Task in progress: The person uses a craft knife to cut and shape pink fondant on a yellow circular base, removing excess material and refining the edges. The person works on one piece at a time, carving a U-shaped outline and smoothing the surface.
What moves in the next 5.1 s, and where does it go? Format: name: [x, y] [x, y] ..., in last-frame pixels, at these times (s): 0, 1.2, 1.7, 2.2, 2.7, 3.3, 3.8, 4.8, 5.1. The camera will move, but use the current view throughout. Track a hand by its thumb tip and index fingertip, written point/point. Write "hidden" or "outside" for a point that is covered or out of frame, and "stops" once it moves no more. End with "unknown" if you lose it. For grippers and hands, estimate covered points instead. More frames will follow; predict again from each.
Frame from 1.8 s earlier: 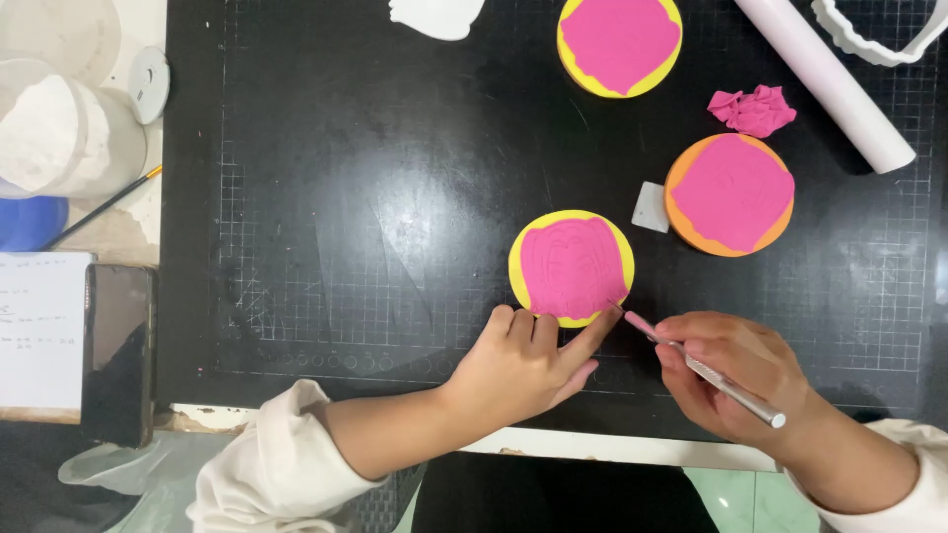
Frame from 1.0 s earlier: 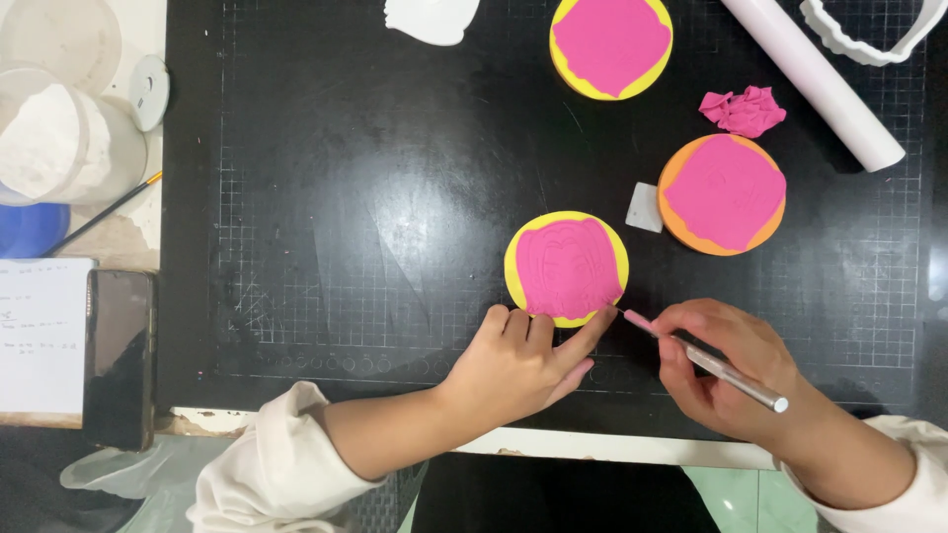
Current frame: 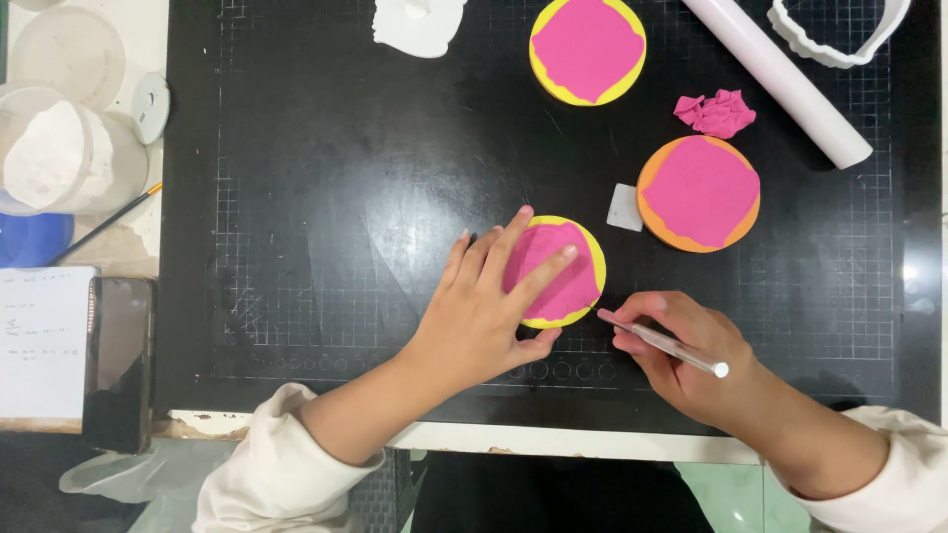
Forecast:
silver craft knife: [661, 342] [667, 292] [660, 295] [653, 302] [650, 308] [647, 309] [641, 311] stops
left hand: [556, 332]/[571, 252] [565, 360]/[566, 326] [567, 364]/[556, 318] [569, 364]/[558, 315] [568, 358]/[564, 322] [568, 360]/[556, 312] stops
right hand: [619, 338]/[621, 325] [635, 308]/[650, 255] [628, 309]/[641, 257] [625, 313]/[632, 261] [622, 318]/[637, 262] [618, 320]/[639, 259] [612, 319]/[629, 269] [607, 314]/[623, 271] [609, 309]/[624, 270]

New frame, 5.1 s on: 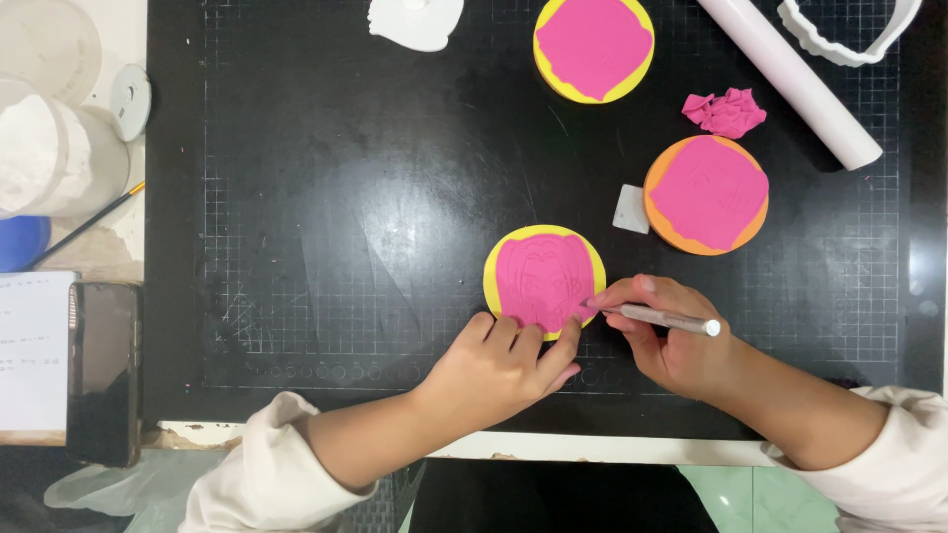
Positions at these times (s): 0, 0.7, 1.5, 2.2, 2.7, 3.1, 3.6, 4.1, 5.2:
silver craft knife: [652, 315] [649, 335] [660, 340] [647, 346] [644, 348] stops
left hand: [575, 362]/[566, 320] [567, 362]/[566, 323] [556, 351]/[561, 315] [556, 350]/[561, 319] [555, 348]/[563, 318] [552, 354]/[572, 329] [556, 353]/[570, 324] stops
right hand: [618, 318]/[636, 281] [622, 339]/[608, 309] [623, 341]/[645, 321] [605, 346]/[626, 328] [601, 345]/[621, 330] [602, 347]/[618, 328] [601, 351]/[621, 331] stops

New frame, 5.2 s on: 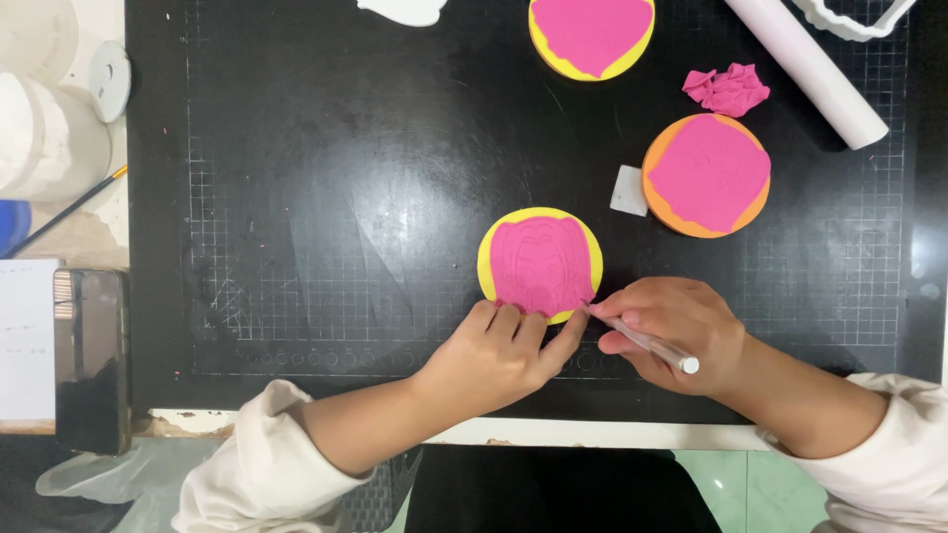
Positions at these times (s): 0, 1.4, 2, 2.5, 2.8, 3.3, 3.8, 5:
silver craft knife: [638, 338] [662, 350] [661, 348] [659, 343] [662, 324] [663, 315] [656, 301] [666, 300]
left hand: [557, 346]/[573, 317] [555, 337]/[569, 304] [567, 333]/[576, 292] [564, 332]/[574, 291] [562, 335]/[562, 295] [559, 327]/[576, 294] [556, 337]/[566, 301] [565, 339]/[585, 308]
right hand: [599, 343]/[613, 319] [628, 343]/[631, 326] [632, 336]/[629, 325] [633, 330]/[627, 313] [643, 324]/[680, 289] [645, 320]/[694, 271] [620, 308]/[641, 247] [619, 304]/[639, 281]

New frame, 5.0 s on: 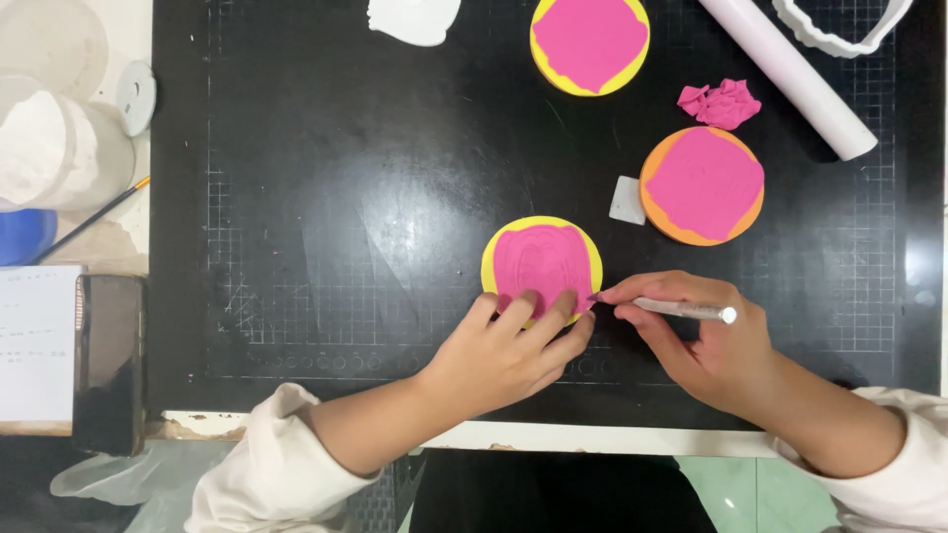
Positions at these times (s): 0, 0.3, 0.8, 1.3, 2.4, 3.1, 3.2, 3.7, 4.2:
silver craft knife: [662, 306] [672, 312] [672, 327] [672, 340] [673, 351] [672, 348] [674, 343] [672, 335] [685, 389]
right hand: [617, 310]/[636, 288] [649, 309]/[615, 302] [650, 326]/[647, 305] [640, 343]/[657, 322] [636, 346]/[662, 334] [638, 344]/[654, 324] [640, 342]/[653, 316] [639, 338]/[653, 304] [651, 376]/[658, 367]

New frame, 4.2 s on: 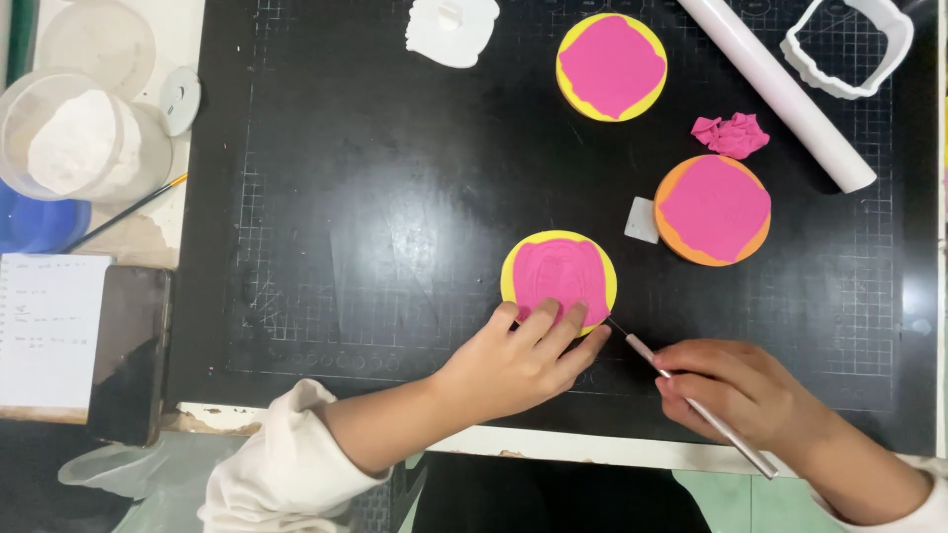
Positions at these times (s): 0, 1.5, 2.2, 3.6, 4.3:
silver craft knife: [696, 403] [670, 174] [641, 206] [633, 199] [650, 215]
left hand: [575, 352]/[599, 329] [500, 337]/[493, 290] [490, 336]/[500, 316] [509, 344]/[509, 313] [551, 304]/[554, 290]
right hand: [663, 389]/[671, 380] [631, 197]/[661, 126] [609, 227]/[630, 163] [608, 223]/[612, 164] [627, 238]/[622, 180]

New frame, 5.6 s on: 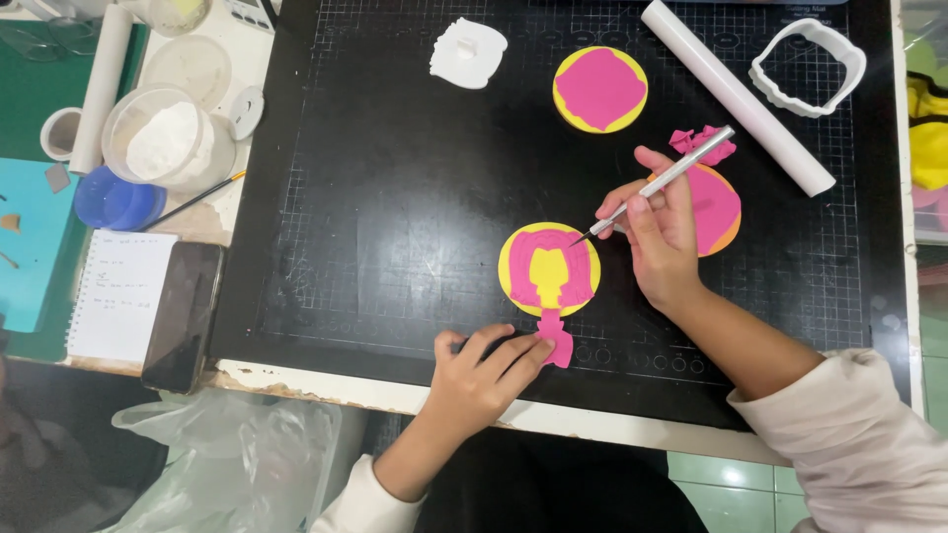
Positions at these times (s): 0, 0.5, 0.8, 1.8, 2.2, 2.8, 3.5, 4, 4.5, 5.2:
silver craft knife: [659, 182] [658, 183] [659, 184] [662, 179] [616, 323] [603, 345] [602, 342] [588, 333] stops
pink fondant cut-out piece: [554, 342] [549, 357] [540, 357] [479, 351] [446, 314] [442, 292] stops
thin pink fondant scrap: hidden [525, 313] [525, 313] [525, 313] [525, 313] [525, 313] [511, 305] stops
left hand: [539, 354]/[550, 344] [535, 360]/[543, 359] [528, 356]/[533, 356] [471, 350]/[477, 338] [449, 301]/[435, 276] [502, 318]/[501, 309] [512, 321]/[498, 306] [507, 318]/[502, 305] [507, 317]/[498, 299] [508, 310]/[497, 301]
right hand: [638, 199]/[640, 154] [634, 199]/[636, 157] [634, 199]/[638, 156] [642, 193]/[646, 150] [576, 310]/[590, 306] [562, 338]/[572, 331] [562, 340]/[572, 332] [552, 328]/[557, 320] stops

